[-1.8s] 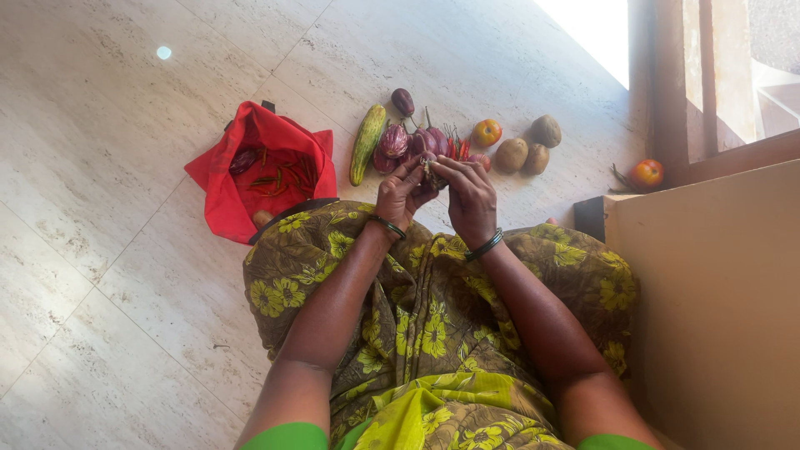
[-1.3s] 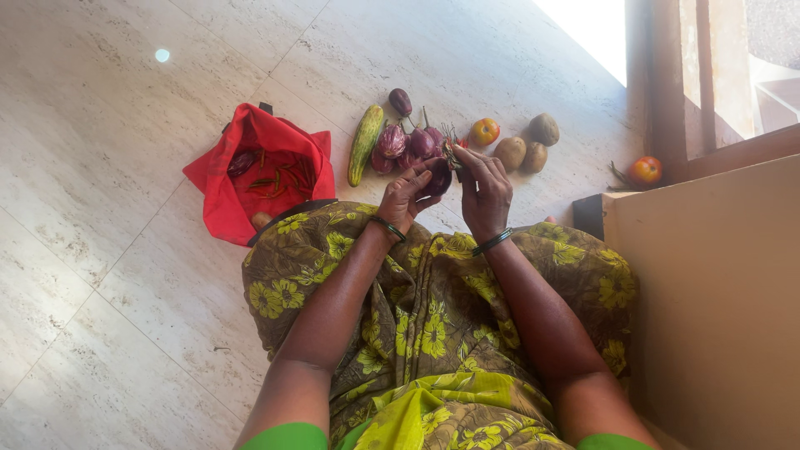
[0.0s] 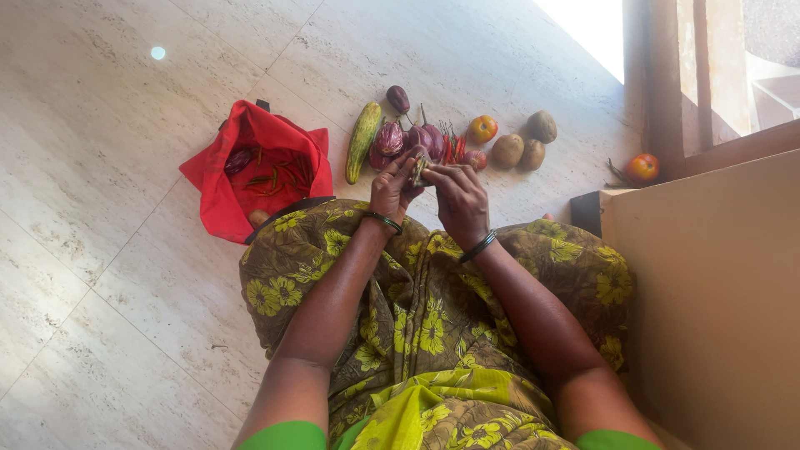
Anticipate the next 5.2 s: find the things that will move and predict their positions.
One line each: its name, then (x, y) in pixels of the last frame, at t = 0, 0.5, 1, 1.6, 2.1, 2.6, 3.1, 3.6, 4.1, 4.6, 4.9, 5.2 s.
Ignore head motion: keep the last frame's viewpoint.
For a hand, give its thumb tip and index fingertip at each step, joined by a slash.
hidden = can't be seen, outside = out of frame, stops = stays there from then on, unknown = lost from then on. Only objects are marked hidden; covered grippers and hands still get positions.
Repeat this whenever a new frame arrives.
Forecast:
small purple eggplant: (412, 169) (426, 165) (417, 165) (429, 176) (421, 172) (424, 177) (426, 172) (414, 171) (436, 186) (409, 171) (428, 180) (409, 169)
dark scouring pad: (424, 175) (459, 160) (430, 169) (446, 170) (455, 166) (443, 174) (460, 167) (425, 178) (449, 176) (415, 182) (449, 172) (419, 179)
left hand: (408, 163)/(415, 150) (416, 164)/(424, 152) (408, 160)/(416, 146) (419, 167)/(430, 162) (418, 169)/(423, 163) (421, 173)/(426, 160) (414, 168)/(425, 159) (409, 162)/(417, 153) (429, 178)/(437, 168) (406, 165)/(410, 152) (422, 176)/(428, 165) (405, 165)/(410, 153)
right hand: (435, 179)/(425, 169) (464, 158)/(468, 138) (439, 175)/(430, 167) (447, 167)/(439, 155) (458, 163)/(457, 147) (445, 171)/(438, 162) (460, 164)/(454, 155) (435, 182)/(428, 174) (453, 170)/(444, 160) (430, 186)/(420, 178) (450, 168)/(443, 160) (431, 184)/(423, 178)

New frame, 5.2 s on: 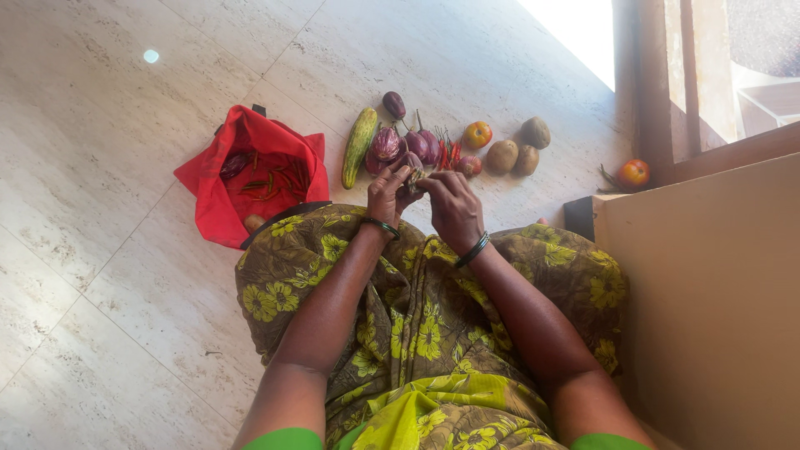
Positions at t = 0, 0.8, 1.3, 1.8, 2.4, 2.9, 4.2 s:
small purple eggplant: (409, 172) (408, 173) (435, 186) (412, 175) (428, 183) (424, 183) (411, 175)
dark scouring pad: (419, 183) (417, 186) (452, 176) (422, 180) (442, 177) (438, 175) (419, 187)
left hand: (404, 168)/(409, 157) (402, 166)/(408, 157) (428, 180)/(434, 170) (407, 168)/(413, 157) (420, 177)/(425, 163) (417, 175)/(423, 162) (405, 168)/(412, 159)
right hand: (431, 187)/(423, 181) (430, 190)/(422, 184) (454, 170)/(445, 160) (435, 189)/(424, 178) (447, 176)/(438, 167) (444, 174)/(439, 166) (431, 194)/(423, 187)

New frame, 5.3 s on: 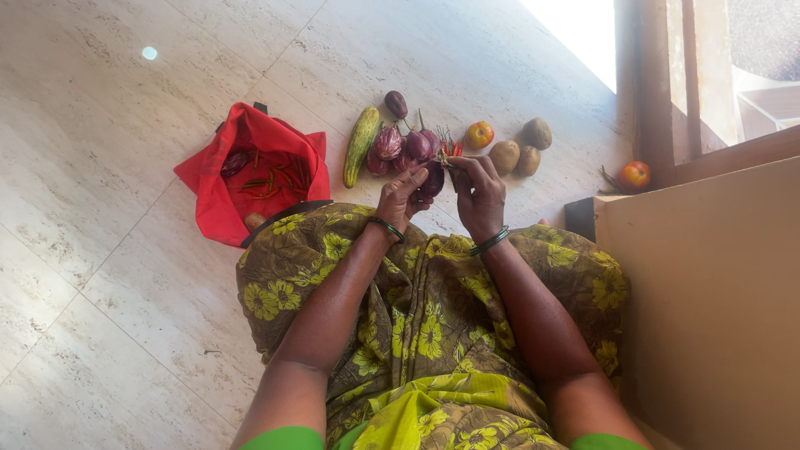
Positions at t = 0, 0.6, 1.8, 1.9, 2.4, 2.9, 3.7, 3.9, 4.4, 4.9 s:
small purple eggplant: (430, 180) (414, 173) (431, 183) (423, 181) (421, 175) (421, 177) (412, 168) (423, 172) stops
dark scouring pad: (456, 172) (425, 179) (446, 176) (438, 174) (461, 169) (441, 177) (422, 183) (443, 174) (431, 174) (442, 173)
left hand: (423, 172)/(431, 166) (409, 169)/(417, 159) (429, 178)/(435, 166) (420, 173)/(424, 160) (409, 169)/(420, 162) (416, 171)/(423, 162) (407, 160)/(415, 154) (414, 164)/(423, 164) (418, 167)/(431, 168) (415, 169)/(423, 160)
right hand: (458, 171)/(451, 160) (437, 184)/(429, 176) (448, 174)/(441, 166) (443, 178)/(437, 172) (462, 166)/(463, 154) (444, 179)/(438, 171) (435, 186)/(427, 181) (448, 174)/(440, 167) (445, 182)/(435, 172) (448, 174)/(439, 169)

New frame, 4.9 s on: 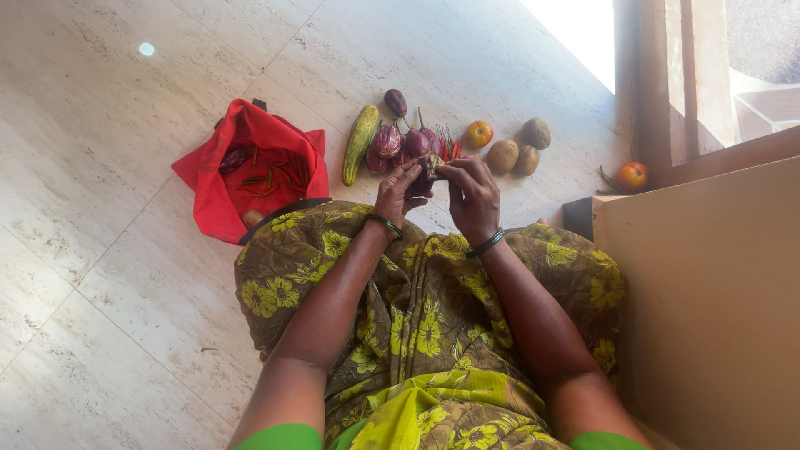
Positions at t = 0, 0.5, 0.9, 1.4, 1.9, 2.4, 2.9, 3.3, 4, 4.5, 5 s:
dark scouring pad: (441, 172) (422, 183) (448, 176) (419, 186) (439, 175) (451, 176) (422, 175) (450, 168) (448, 170) (424, 173) (446, 171)
left hand: (415, 169)/(423, 160) (408, 163)/(416, 156) (420, 176)/(434, 174) (404, 167)/(414, 158) (422, 176)/(431, 169) (428, 174)/(435, 168) (406, 160)/(415, 152) (425, 173)/(433, 161) (423, 169)/(432, 162) (407, 158)/(414, 153) (420, 169)/(427, 159)
right hand: (447, 174)/(439, 169) (435, 188)/(426, 182) (449, 174)/(443, 167) (433, 194)/(421, 187) (445, 181)/(436, 171) (451, 174)/(444, 164) (435, 185)/(425, 175) (453, 168)/(443, 155) (452, 170)/(443, 157) (436, 183)/(425, 171) (450, 172)/(439, 158)

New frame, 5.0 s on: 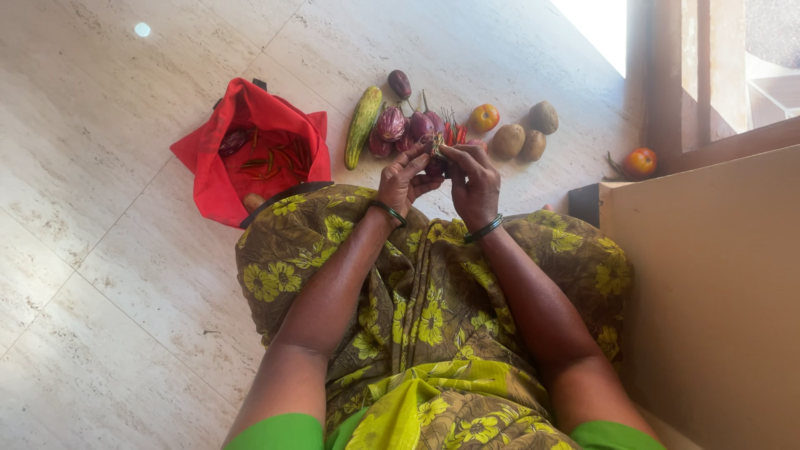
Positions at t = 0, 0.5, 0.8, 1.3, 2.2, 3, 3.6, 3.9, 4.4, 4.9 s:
small purple eggplant: (432, 160) (383, 134) (393, 120) (407, 120) stops
bunch of green chilies: hidden hidden hidden hidden hidden hidden hidden (258, 180) (238, 157) (319, 136)
left hand: (423, 157)/(429, 147) (388, 129)/(373, 121) (405, 120)/(384, 101) (420, 126)/(403, 112) (265, 133)/(254, 121) (252, 203)/(233, 173) (258, 181)/(258, 156) (263, 192)/(255, 185) (235, 146)/(227, 142) (306, 118)/(303, 117)
right hand: (453, 160)/(442, 145) (455, 160)/(449, 148) (465, 157)/(461, 142) (465, 154)/(464, 141) (467, 158)/(467, 146) (464, 164)/(464, 152) stops

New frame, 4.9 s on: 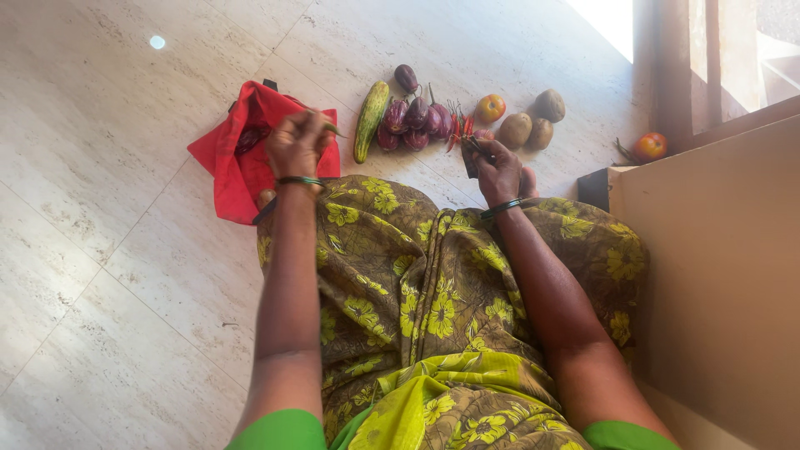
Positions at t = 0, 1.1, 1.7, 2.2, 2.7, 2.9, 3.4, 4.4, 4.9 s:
dark scouring pad: (471, 156) (459, 161) (471, 146) (472, 151) (462, 158) (463, 160) (456, 161) (444, 169) (454, 168)
bunch of green chilies: (331, 130) (453, 187) (448, 165) (450, 165) (448, 170) (448, 172) (440, 162) (431, 160) (441, 163)
left hand: (318, 113)/(315, 113) (445, 180)/(446, 174) (435, 166)/(435, 155) (434, 162)/(434, 149) (443, 170)/(442, 160) (448, 176)/(448, 168) (434, 165)/(438, 162) (431, 165)/(433, 159) (433, 162)/(431, 157)
right hand: (477, 155)/(476, 144) (455, 166)/(455, 157) (469, 152)/(472, 140) (466, 151)/(469, 140) (458, 164)/(460, 156) (462, 163)/(463, 157) (459, 158)/(455, 148) (437, 174)/(437, 154) (444, 169)/(443, 158)

